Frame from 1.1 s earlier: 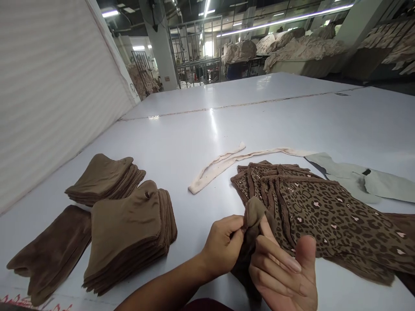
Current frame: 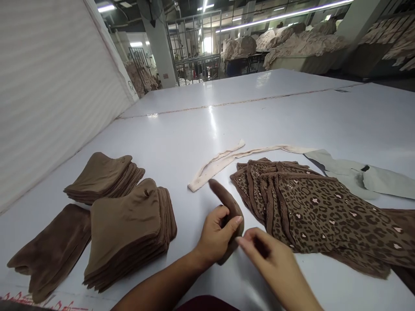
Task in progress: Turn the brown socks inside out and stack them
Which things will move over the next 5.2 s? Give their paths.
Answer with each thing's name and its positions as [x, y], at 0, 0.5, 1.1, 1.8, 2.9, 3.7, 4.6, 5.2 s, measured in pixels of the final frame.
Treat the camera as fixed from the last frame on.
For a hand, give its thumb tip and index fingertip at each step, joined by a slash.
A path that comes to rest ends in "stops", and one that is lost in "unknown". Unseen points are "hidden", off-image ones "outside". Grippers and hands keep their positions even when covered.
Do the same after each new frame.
plain brown sock: [232, 216] [245, 240] [243, 242] [244, 231] [229, 241] [224, 225] [233, 229] [240, 243]
left hand: [242, 216]/[235, 225] [229, 209]/[226, 219] [232, 207]/[235, 220] [239, 228]/[242, 228] [231, 208]/[231, 202] [208, 227]/[209, 231] [227, 222]/[219, 223] [233, 228]/[239, 234]
right hand: [243, 236]/[252, 249] [258, 219]/[257, 232] [253, 221]/[247, 219] [253, 219]/[252, 224] [273, 223]/[283, 194] unknown

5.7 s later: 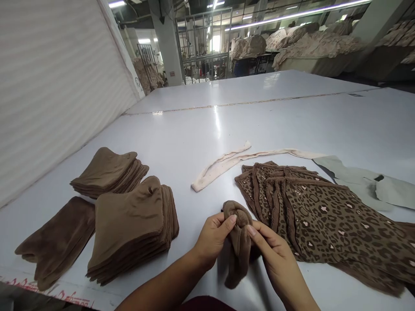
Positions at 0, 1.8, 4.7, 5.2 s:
plain brown sock: [239, 240] [239, 248] [220, 256] [204, 236]
left hand: [237, 216]/[243, 226] [233, 255]/[234, 235] [196, 232]/[190, 214] [210, 234]/[207, 231]
right hand: [249, 230]/[245, 238] [259, 252]/[250, 246] [243, 217]/[246, 220] unknown

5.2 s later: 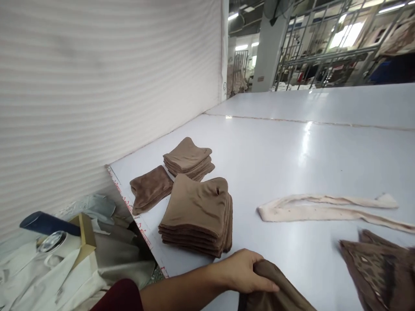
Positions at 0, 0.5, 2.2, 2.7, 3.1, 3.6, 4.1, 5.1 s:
plain brown sock: [276, 289] [213, 216] [206, 209] stops
leopard-print brown sock: [399, 276] hidden hidden outside outside outside outside outside
left hand: [279, 292]/[271, 281] [167, 166]/[170, 157] unknown

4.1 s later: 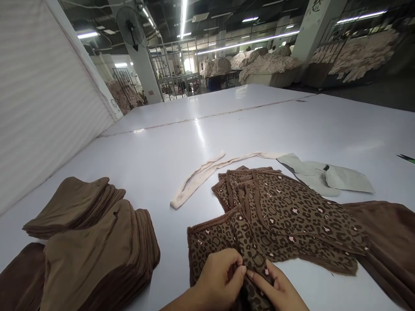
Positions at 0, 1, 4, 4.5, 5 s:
leopard-print brown sock: [230, 251] [222, 250] [259, 272] [252, 265] [246, 252]
left hand: [243, 271]/[241, 276] [238, 254]/[235, 262] [242, 289]/[232, 286] [239, 275]/[234, 270] [227, 237]/[222, 242]
right hand: [248, 267]/[242, 260] [239, 267]/[236, 246] [238, 257]/[235, 256] [240, 253]/[228, 255] [234, 250]/[232, 245]

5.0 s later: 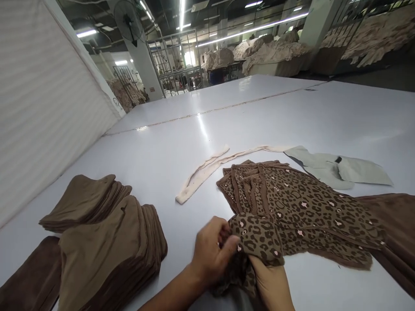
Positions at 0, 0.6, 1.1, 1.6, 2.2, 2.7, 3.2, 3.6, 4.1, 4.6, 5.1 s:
leopard-print brown sock: [253, 246] [248, 268] [242, 273] [227, 262] [225, 240] [257, 269] [247, 235] [264, 253] [258, 267] [272, 265] [250, 224]
left hand: [234, 231]/[228, 236] [237, 232]/[229, 247] [240, 243]/[253, 262] [217, 244]/[206, 251] [224, 236]/[227, 245] [242, 258]/[228, 274] [247, 244]/[237, 251] [261, 277]/[241, 283] [255, 239]/[252, 240] [259, 254]/[243, 271] [248, 246]/[240, 246]
right hand: [241, 244]/[238, 239] [248, 269]/[238, 263] unknown

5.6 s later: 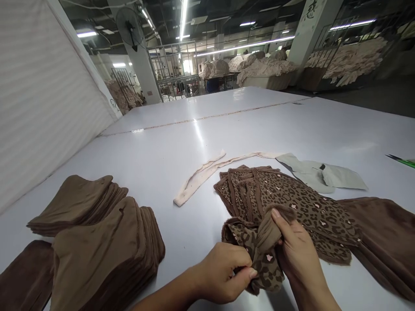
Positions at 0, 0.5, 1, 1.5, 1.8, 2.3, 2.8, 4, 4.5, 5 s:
leopard-print brown sock: [259, 246] [264, 266] [270, 255] [262, 238] [271, 247] [267, 258] [269, 250] [229, 233] [236, 239] [263, 246]
left hand: [252, 278]/[237, 280] [249, 247]/[244, 258] [261, 271]/[245, 278] [259, 245]/[246, 252] [258, 264]/[238, 275] [259, 252]/[256, 246] [262, 272]/[243, 277] [236, 237]/[233, 226] [230, 223]/[231, 215] [246, 281]/[244, 285]
right hand: [270, 213]/[266, 216] [263, 224]/[255, 219] [269, 224]/[265, 224] [274, 227]/[267, 231] [286, 223]/[279, 220] [275, 225]/[263, 223] unknown

